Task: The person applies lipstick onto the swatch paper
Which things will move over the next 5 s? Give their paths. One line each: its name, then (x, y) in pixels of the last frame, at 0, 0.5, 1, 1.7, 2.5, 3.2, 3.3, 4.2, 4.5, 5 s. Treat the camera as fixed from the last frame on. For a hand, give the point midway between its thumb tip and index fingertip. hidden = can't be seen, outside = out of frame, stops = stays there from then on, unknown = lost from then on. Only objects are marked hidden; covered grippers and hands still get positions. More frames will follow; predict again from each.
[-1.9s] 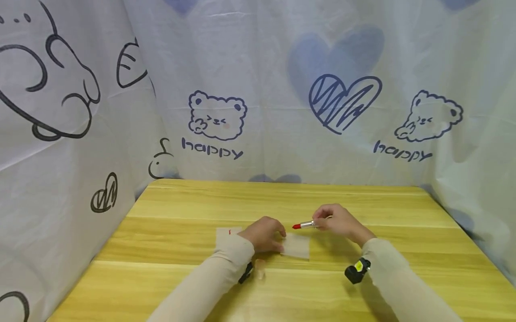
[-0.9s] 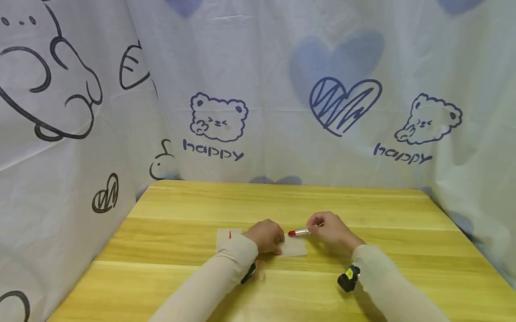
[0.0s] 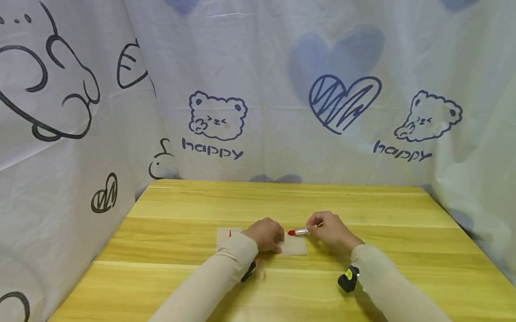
red lipstick in silver tube: (304, 231) (305, 235) (306, 242) (306, 248) (307, 246) (303, 228) (300, 225) (279, 229) stops
left hand: (280, 242) (280, 242) (280, 242) (280, 242) (280, 243) (274, 230) (273, 229) (276, 220) stops
right hand: (303, 224) (304, 227) (305, 233) (306, 237) (308, 235) (304, 222) (301, 220) (281, 223) (280, 222) (275, 224)

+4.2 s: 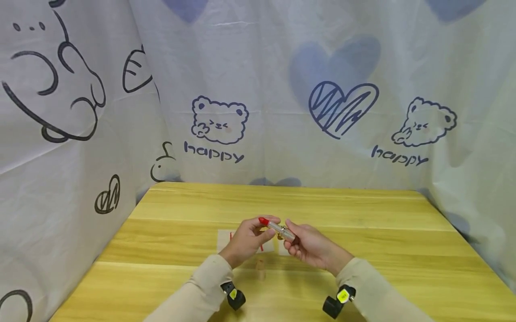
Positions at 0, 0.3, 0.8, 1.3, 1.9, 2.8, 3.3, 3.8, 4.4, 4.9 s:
red lipstick in silver tube: (279, 230) (279, 229) (278, 228) (281, 228) (291, 233) (293, 251) (293, 251) (295, 248) (291, 251) (284, 254)
clear lipstick cap: (260, 269) (260, 269) (260, 269) (260, 269) (260, 269) (260, 269) (261, 268) (264, 265) (267, 251) (266, 253)
left hand: (276, 222) (276, 220) (273, 222) (270, 221) (271, 232) (261, 265) (262, 266) (264, 263) (266, 253) (272, 252)
right hand: (281, 224) (280, 223) (275, 225) (276, 226) (287, 231) (290, 249) (290, 250) (292, 246) (288, 248) (282, 250)

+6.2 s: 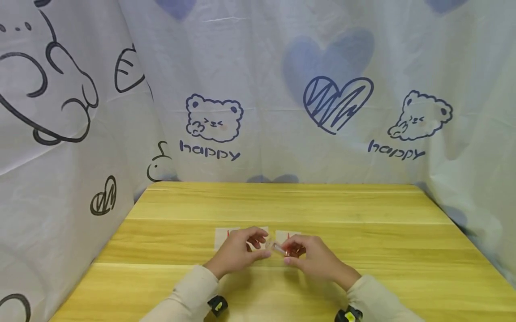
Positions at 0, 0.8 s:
red lipstick in silver tube: (284, 251) (317, 234)
clear lipstick cap: (276, 248) (317, 226)
left hand: (267, 240) (231, 254)
right hand: (279, 249) (310, 230)

